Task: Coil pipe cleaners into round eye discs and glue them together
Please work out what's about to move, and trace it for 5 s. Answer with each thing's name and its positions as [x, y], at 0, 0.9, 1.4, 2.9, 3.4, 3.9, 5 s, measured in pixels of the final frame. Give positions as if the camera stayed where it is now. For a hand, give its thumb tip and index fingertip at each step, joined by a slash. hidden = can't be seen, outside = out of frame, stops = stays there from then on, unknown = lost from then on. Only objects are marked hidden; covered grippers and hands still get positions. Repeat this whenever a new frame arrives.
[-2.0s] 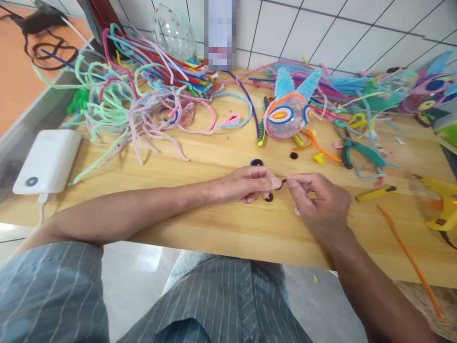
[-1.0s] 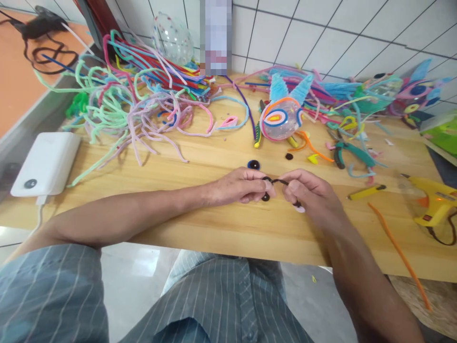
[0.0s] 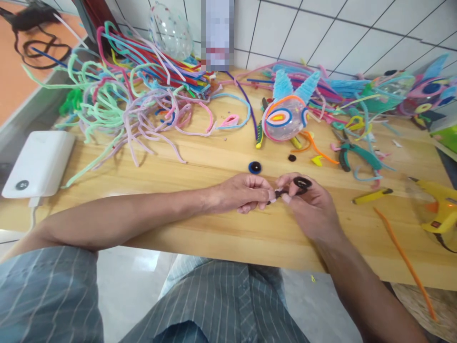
black pipe cleaner: [294, 188] [301, 182] [303, 184] [288, 196] [287, 198] stops
green-handled pliers: [351, 150] [351, 150] [351, 150] [351, 150] [351, 150] [351, 150] outside
short orange pipe cleaner: [317, 151] [317, 151] [317, 151] [317, 151] [317, 151] [317, 151] [380, 147]
left hand: [279, 199]/[272, 200] [279, 195]/[272, 197] [277, 198]/[271, 201] [281, 205]/[272, 208] [280, 204]/[270, 208] [281, 207]/[269, 212] [278, 205]/[267, 210]
right hand: [281, 194]/[288, 196] [298, 183]/[298, 186] [304, 180]/[304, 182] [420, 218]/[420, 215] [401, 215]/[402, 214] [373, 192]/[376, 190] outside/[444, 130]

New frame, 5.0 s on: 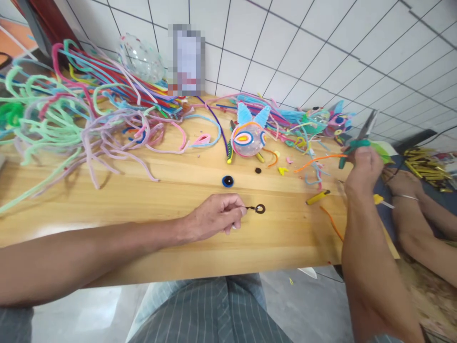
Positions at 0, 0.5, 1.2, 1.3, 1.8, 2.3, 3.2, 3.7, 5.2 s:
black pipe cleaner: [253, 208] [247, 178] [280, 152] [276, 157] [274, 168] [272, 169] [277, 173] [276, 184] [270, 184]
green-handled pliers: [358, 144] [327, 162] [285, 177] [284, 175] [283, 175] [281, 175] [303, 167] [311, 163] [315, 162]
short orange pipe cleaner: [314, 160] [299, 158] stops
left hand: [248, 213]/[240, 219] [243, 184]/[238, 189] [278, 158]/[272, 163] [275, 164]/[271, 168] [272, 174]/[274, 180] [269, 175]/[272, 182] [276, 176]/[273, 185] [283, 174]/[275, 180] [277, 187]/[274, 187]
right hand: [357, 150]/[347, 148] [315, 172]/[312, 159] [280, 187]/[272, 183] [279, 185]/[270, 181] [276, 185]/[268, 183] [275, 184]/[270, 183] unknown

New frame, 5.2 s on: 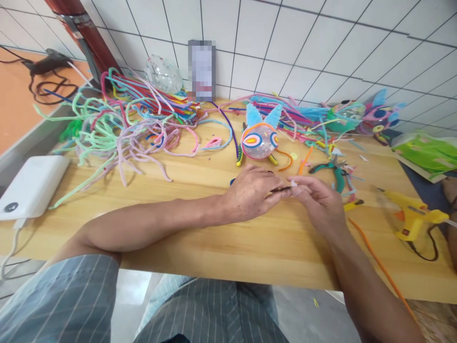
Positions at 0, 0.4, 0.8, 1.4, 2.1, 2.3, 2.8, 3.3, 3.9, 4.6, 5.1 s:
black pipe cleaner: [281, 189] [290, 192] [292, 192] [288, 185] [293, 183] [295, 185] [300, 194] [292, 164] [285, 162] [287, 191] [272, 204]
green-handled pliers: [333, 167] [333, 167] [333, 167] [335, 168] [341, 160] [344, 157] [332, 176] [326, 178] [292, 192] [302, 185] [334, 173]
left hand: [286, 193]/[285, 192] [281, 194]/[280, 203] [285, 194]/[281, 205] [284, 191]/[284, 197] [288, 189]/[288, 194] [292, 191]/[293, 194] [301, 202]/[295, 209] [284, 171]/[282, 182] [278, 171]/[272, 183] [278, 193]/[271, 203] [283, 199]/[281, 194]
right hand: [290, 188]/[286, 180] [293, 187]/[294, 187] [299, 189]/[299, 189] [335, 174]/[340, 173] unknown

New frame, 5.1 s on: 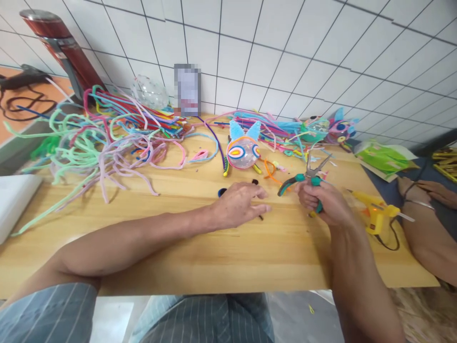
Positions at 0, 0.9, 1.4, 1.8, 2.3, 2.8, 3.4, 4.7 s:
green-handled pliers: [308, 178] [283, 211] [275, 214] [273, 211] [278, 195] [278, 201] [276, 193] [276, 195]
left hand: [268, 205]/[265, 200] [280, 189]/[270, 189] [267, 192]/[266, 195] [267, 192]/[262, 195] [272, 191]/[268, 195] [272, 167]/[258, 179] [267, 171]/[263, 181] [268, 181]/[262, 183]
right hand: [300, 187]/[300, 191] [288, 229]/[287, 234] [276, 231]/[275, 237] [274, 227]/[274, 232] [275, 204]/[272, 204] [284, 203]/[281, 212] [276, 198]/[275, 202] [282, 195]/[280, 206]

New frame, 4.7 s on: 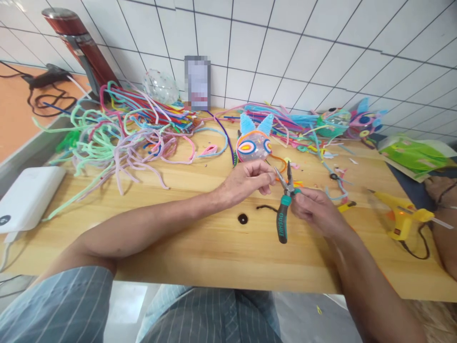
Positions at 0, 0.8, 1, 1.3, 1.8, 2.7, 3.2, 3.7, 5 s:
left hand: [280, 177]/[273, 180] [282, 179]/[277, 183] [282, 177]/[278, 183] [284, 177]/[281, 183] [284, 178]/[280, 184] [282, 180]/[276, 182] [271, 182]/[270, 183] [277, 178]/[271, 181] [272, 181]/[268, 182]

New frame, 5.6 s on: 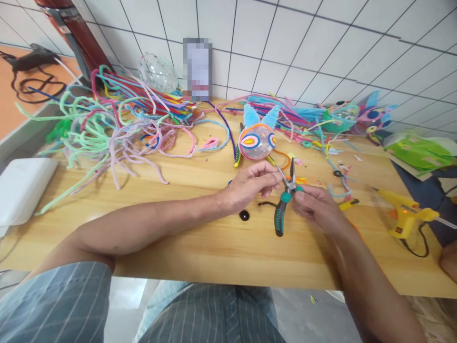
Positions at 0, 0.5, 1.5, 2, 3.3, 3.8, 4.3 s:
green-handled pliers: [289, 191] [291, 191] [297, 186] [294, 187] [376, 162] [348, 168] [340, 173]
left hand: [286, 175]/[277, 180] [288, 176]/[279, 181] [285, 182]/[279, 186] [286, 181]/[279, 185] [206, 100]/[197, 109] [211, 135]/[212, 137] unknown
right hand: [295, 192]/[295, 202] [297, 192]/[299, 204] [307, 192]/[296, 185] [296, 194]/[290, 183] [377, 165]/[400, 179] [351, 170]/[368, 183] [342, 174]/[354, 185]

